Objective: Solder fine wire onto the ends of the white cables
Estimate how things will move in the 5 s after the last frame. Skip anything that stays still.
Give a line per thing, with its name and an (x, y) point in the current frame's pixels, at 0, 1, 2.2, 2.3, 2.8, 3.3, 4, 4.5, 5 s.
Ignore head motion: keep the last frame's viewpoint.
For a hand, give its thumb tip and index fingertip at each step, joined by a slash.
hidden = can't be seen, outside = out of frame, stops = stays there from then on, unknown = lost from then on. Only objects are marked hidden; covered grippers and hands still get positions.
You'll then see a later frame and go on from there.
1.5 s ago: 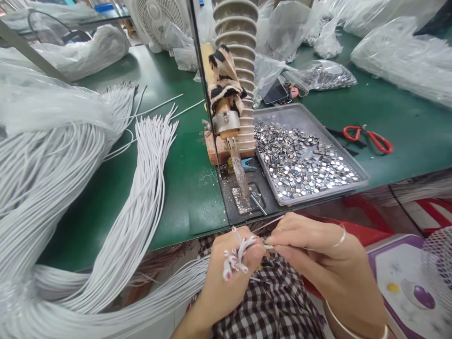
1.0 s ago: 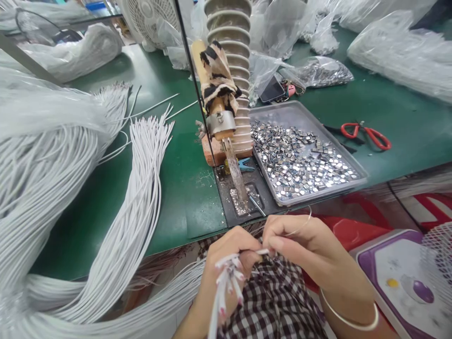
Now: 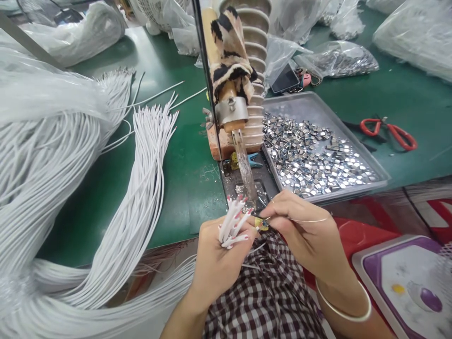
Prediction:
bunch of white cables: (227, 235) (219, 230) (194, 244) (200, 253) (217, 266) (213, 253) (220, 243) (221, 239) (215, 232)
thin solder wire: (309, 220) (321, 245) (382, 236) (339, 300) (316, 275) (328, 239) (318, 221) (325, 224) (323, 246)
small metal connector: (265, 223) (258, 217) (308, 200) (338, 205) hidden hidden hidden hidden hidden
small metal connector: hidden hidden hidden hidden hidden hidden (263, 224) (262, 221) (259, 212)
left hand: (248, 228)/(255, 249) (242, 220)/(249, 235) (201, 222)/(224, 235) (198, 229)/(233, 244) (254, 253)/(253, 269) (247, 247)/(252, 254) (249, 229)/(257, 243) (244, 228)/(252, 244) (241, 217)/(249, 233)
right hand: (270, 216)/(260, 218) (273, 226)/(266, 221) (304, 217)/(318, 207) (262, 251)/(263, 252) (262, 254)/(254, 261) (278, 214)/(275, 228) (271, 212)/(266, 221) (294, 211)/(276, 193) (274, 221)/(269, 212)

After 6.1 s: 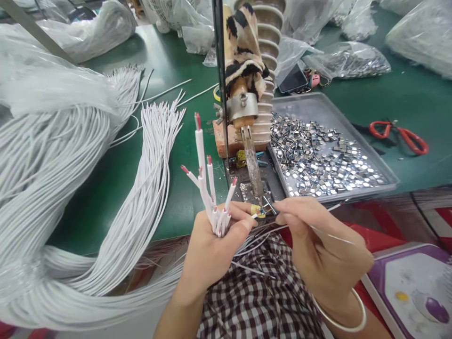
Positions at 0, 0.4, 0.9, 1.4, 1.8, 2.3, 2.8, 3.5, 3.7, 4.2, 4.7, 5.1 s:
bunch of white cables: (220, 226) (209, 239) (245, 260) (224, 262) (222, 262) (225, 257) (221, 247) (225, 241) (226, 238) (222, 229) (220, 225) (217, 219)
thin solder wire: (328, 234) (362, 228) (332, 282) (331, 263) (312, 239) (308, 232) (325, 174) (320, 225) (319, 228) (328, 239) (329, 248) (320, 237)
small metal connector: hidden hidden hidden hidden hidden hidden (288, 180) (268, 223) (266, 223) (263, 214) (263, 211) (260, 209)
left hand: (248, 220)/(251, 234) (236, 228)/(255, 239) (281, 267)/(269, 283) (261, 254)/(262, 267) (265, 253)/(259, 262) (264, 255)/(259, 259) (254, 234)/(261, 237) (254, 231)/(262, 241) (253, 229)/(261, 239) (250, 222)/(257, 227) (252, 219)/(259, 226) (248, 210)/(252, 223)
right hand: (284, 212)/(274, 207) (327, 215)/(298, 213) (263, 259)/(259, 268) (266, 251)/(264, 259) (266, 242)/(266, 263) (267, 243)/(267, 264) (291, 181)/(287, 185) (275, 212)/(268, 222) (271, 211)/(265, 222) (285, 221)/(282, 219) (283, 220)/(276, 210) (280, 213)/(273, 206)

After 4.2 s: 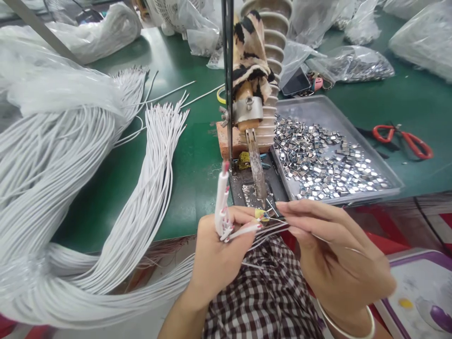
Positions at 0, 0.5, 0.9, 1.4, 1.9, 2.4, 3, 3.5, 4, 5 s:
bunch of white cables: (225, 231) (223, 226) (219, 220) (219, 223) (221, 220) (221, 225) (217, 235) (240, 265) (230, 264) (222, 242)
thin solder wire: (332, 243) (332, 252) (324, 241) (321, 238) (321, 241) (324, 246) (405, 240) (343, 260) (333, 248) (347, 209)
small metal connector: (266, 217) (266, 213) (263, 212) (263, 213) (264, 211) (265, 216) (267, 283) (319, 296) (313, 314) (275, 274)
left hand: (252, 224)/(259, 229) (255, 221)/(262, 229) (250, 212)/(254, 225) (251, 215)/(256, 225) (252, 210)/(257, 220) (252, 217)/(251, 231) (241, 224)/(252, 239) (271, 252)/(270, 266) (272, 264)/(268, 268) (251, 230)/(259, 240)
right hand: (288, 224)/(286, 222) (286, 223)/(280, 212) (282, 216)/(276, 209) (279, 219)/(273, 216) (276, 217)/(275, 209) (280, 223)/(276, 219) (344, 220)/(318, 217) (278, 253)/(277, 262) (282, 245)/(288, 271) (297, 194)/(290, 196)

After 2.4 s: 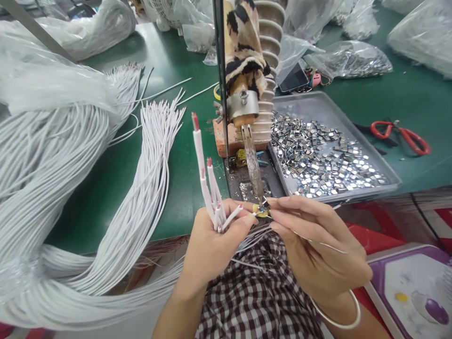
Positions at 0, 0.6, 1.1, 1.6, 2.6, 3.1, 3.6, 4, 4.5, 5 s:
bunch of white cables: (218, 223) (214, 233) (237, 263) (227, 262) (220, 240) (225, 239) (220, 230) (217, 229) (214, 217) (214, 221)
thin solder wire: (321, 244) (404, 237) (341, 258) (331, 245) (345, 206) (326, 240) (339, 260) (339, 267) (326, 243) (332, 242)
small metal connector: (263, 214) (265, 282) (317, 294) (310, 312) (273, 273) (285, 267) (278, 246) (287, 237) (272, 220) (272, 231)
small metal connector: hidden hidden hidden hidden (287, 190) (269, 221) (264, 214) (264, 208) (262, 204) (262, 212)
left hand: (249, 215)/(249, 229) (238, 223)/(250, 237) (268, 250)/(267, 264) (270, 262)/(265, 266) (249, 229)/(256, 238) (254, 229)/(260, 242) (247, 219)/(252, 235) (245, 214)/(252, 231) (245, 212)/(249, 222) (246, 217)/(250, 228)
right hand: (277, 221)/(273, 216) (342, 218)/(315, 215) (275, 251)/(274, 260) (280, 243)/(285, 269) (295, 191)/(288, 193) (271, 210)/(268, 221) (283, 221)/(279, 219) (279, 222)/(270, 219) (273, 212)/(267, 213) (280, 216)/(276, 220)

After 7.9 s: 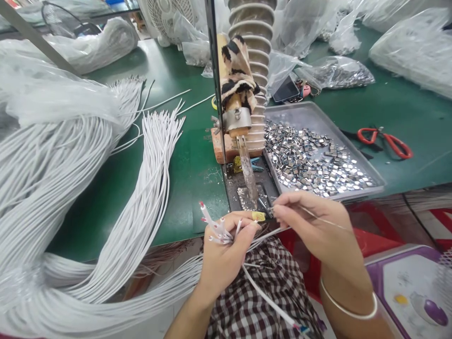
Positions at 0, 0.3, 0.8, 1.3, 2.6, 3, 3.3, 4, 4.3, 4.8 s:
bunch of white cables: (223, 235) (229, 236) (225, 234) (221, 226) (215, 221) (216, 222) (215, 224) (221, 239) (212, 257) (231, 264)
thin solder wire: (321, 219) (311, 230) (311, 229) (302, 257) (301, 261) (302, 264) (302, 264) (314, 244) (330, 207) (327, 263)
small metal connector: (307, 332) (289, 289) (282, 284) (278, 223) (268, 214) (270, 212) (272, 219) hidden hidden hidden
small metal connector: (271, 210) (262, 220) (263, 220) (260, 214) (256, 214) (258, 214) (259, 219) (269, 223) hidden hidden
left hand: (254, 221)/(259, 233) (253, 223)/(259, 235) (251, 224)/(256, 238) (247, 217)/(251, 233) (248, 216)/(248, 228) (249, 218)/(251, 230) (249, 221)/(252, 233) (251, 226)/(264, 241) (235, 239)/(253, 244) (263, 246)/(263, 258)
right hand: (276, 204)/(275, 209) (266, 212)/(265, 219) (282, 204)/(271, 196) (276, 225)/(273, 219) (273, 223)/(269, 217) (272, 222)/(269, 213) (272, 225)/(270, 221) (274, 216)/(271, 214) (344, 210)/(310, 198) (271, 242)/(267, 253)

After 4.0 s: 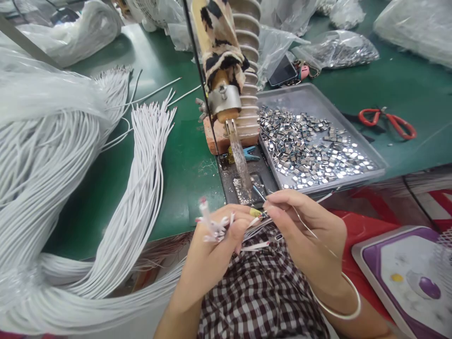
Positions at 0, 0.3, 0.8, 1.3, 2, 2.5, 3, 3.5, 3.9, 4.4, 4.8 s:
bunch of white cables: (215, 232) (206, 250) (227, 256) (219, 247) (215, 232) (216, 233) (222, 231) (225, 227) (222, 225) (216, 220) (212, 217)
thin solder wire: (311, 232) (328, 192) (324, 250) (332, 227) (318, 181) (313, 227) (310, 224) (313, 222) (321, 220) (316, 240) (315, 239)
small metal connector: hidden hidden hidden hidden (281, 169) (259, 210) (258, 210) (259, 210) (258, 209) (254, 202) (252, 200)
left hand: (246, 216)/(260, 231) (229, 231)/(250, 235) (259, 236)/(260, 247) (255, 233)/(261, 242) (245, 217)/(251, 226) (246, 219)/(256, 230) (244, 217)/(252, 232) (244, 216)/(252, 232) (241, 214)/(249, 230) (238, 207)/(247, 223) (236, 209)/(243, 224)
right hand: (269, 206)/(266, 203) (342, 195)/(307, 184) (267, 232)/(262, 243) (284, 204)/(283, 220) (284, 169)/(281, 173) (263, 203)/(261, 211) (261, 202)/(261, 214) (261, 201)/(260, 214) (284, 198)/(277, 179) (270, 214)/(265, 206) (269, 214)/(262, 208)

